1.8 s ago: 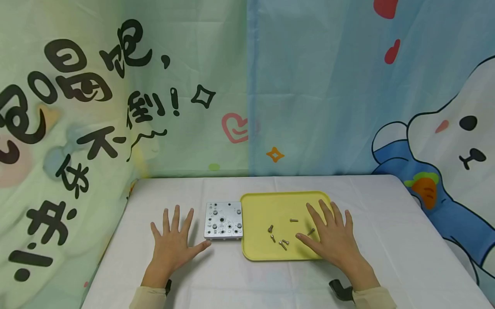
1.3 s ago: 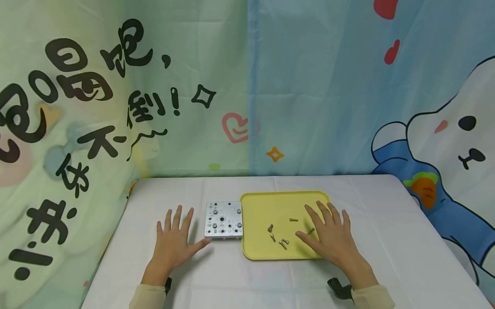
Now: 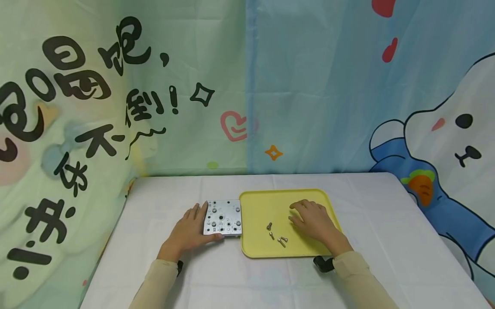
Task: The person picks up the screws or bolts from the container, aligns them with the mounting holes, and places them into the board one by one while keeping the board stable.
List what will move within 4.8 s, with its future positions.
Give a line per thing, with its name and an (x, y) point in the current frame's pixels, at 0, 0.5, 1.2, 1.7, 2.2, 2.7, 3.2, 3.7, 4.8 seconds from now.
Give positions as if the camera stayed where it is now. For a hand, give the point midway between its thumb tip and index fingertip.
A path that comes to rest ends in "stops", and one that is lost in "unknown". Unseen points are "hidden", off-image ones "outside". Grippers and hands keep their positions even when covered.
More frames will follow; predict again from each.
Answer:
small steel screw: (291, 218) hidden hidden hidden (282, 217) (262, 218) (242, 223) (237, 225) (238, 228)
right hand: (303, 209) (303, 214) (304, 213) (306, 214) (297, 212) (278, 212) (260, 217) (254, 218) (260, 217)

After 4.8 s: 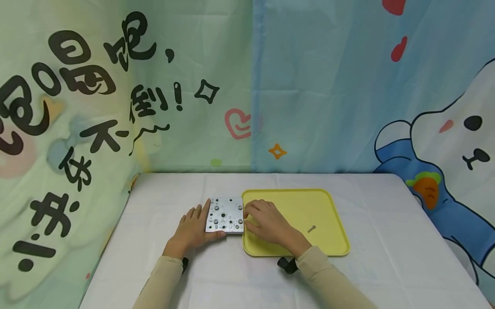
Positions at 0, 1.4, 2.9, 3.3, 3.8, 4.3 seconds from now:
short steel screw: hidden (286, 238) (256, 220) (239, 215) (233, 217) (231, 220)
right hand: (262, 216) (302, 234) (273, 215) (256, 212) (252, 213) (251, 214)

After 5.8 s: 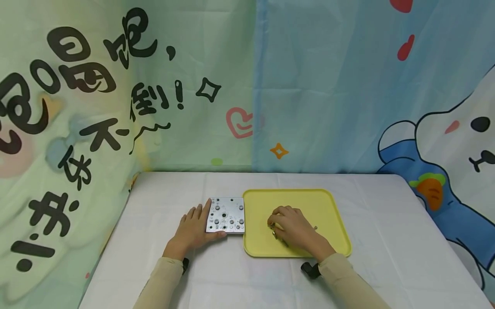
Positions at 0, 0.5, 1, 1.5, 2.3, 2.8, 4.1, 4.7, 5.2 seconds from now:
thick steel bolt: (272, 226) (272, 225) (268, 223) (256, 216) (227, 210) (224, 213) stops
right hand: (286, 223) (285, 222) (282, 219) (271, 212) (244, 205) (242, 206) (293, 225) (296, 235) (298, 231)

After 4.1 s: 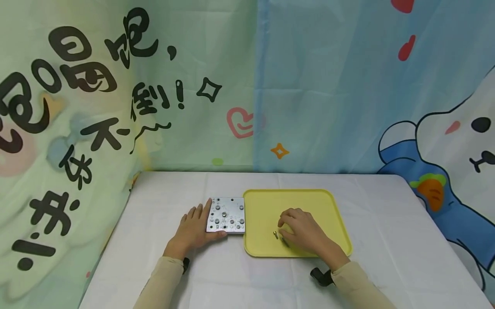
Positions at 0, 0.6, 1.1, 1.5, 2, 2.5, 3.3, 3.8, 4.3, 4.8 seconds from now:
long steel screw: (285, 242) (283, 238) (281, 234) (280, 231) (284, 229) (285, 231) (264, 219) (233, 218) (226, 222) (225, 224)
right hand: (293, 225) (296, 235) (298, 231) (295, 224) (298, 228) (303, 228) (281, 215) (252, 214) (244, 217) (246, 217)

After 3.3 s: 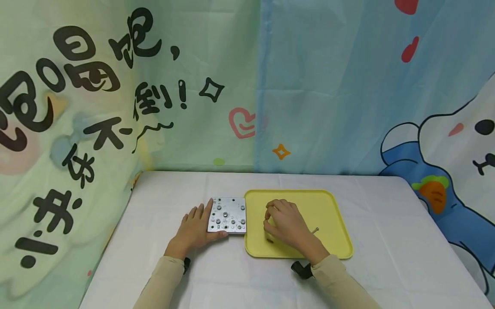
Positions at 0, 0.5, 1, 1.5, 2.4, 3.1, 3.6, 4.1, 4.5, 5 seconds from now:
long steel screw: (265, 220) (234, 218) (227, 223) (227, 225) stops
thin steel screw: (270, 240) hidden hidden hidden hidden (268, 239) (270, 233) (264, 221) (252, 207) (237, 198)
right hand: (282, 216) (253, 214) (245, 217) (247, 217) (282, 230) (284, 232) (285, 228) (280, 218) (269, 204) (255, 194)

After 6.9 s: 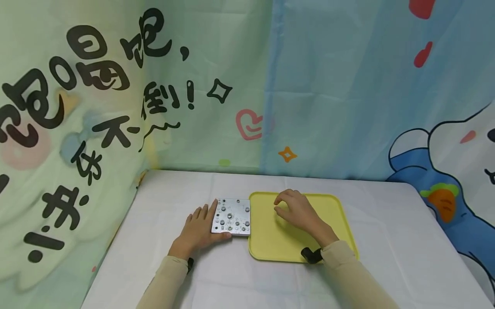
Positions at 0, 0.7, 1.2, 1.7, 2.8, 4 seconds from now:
long steel screw: (320, 235) (320, 235) (319, 235) (316, 231) (291, 220) hidden
right hand: (289, 204) (329, 224) (333, 229) (332, 228) (307, 213) unknown

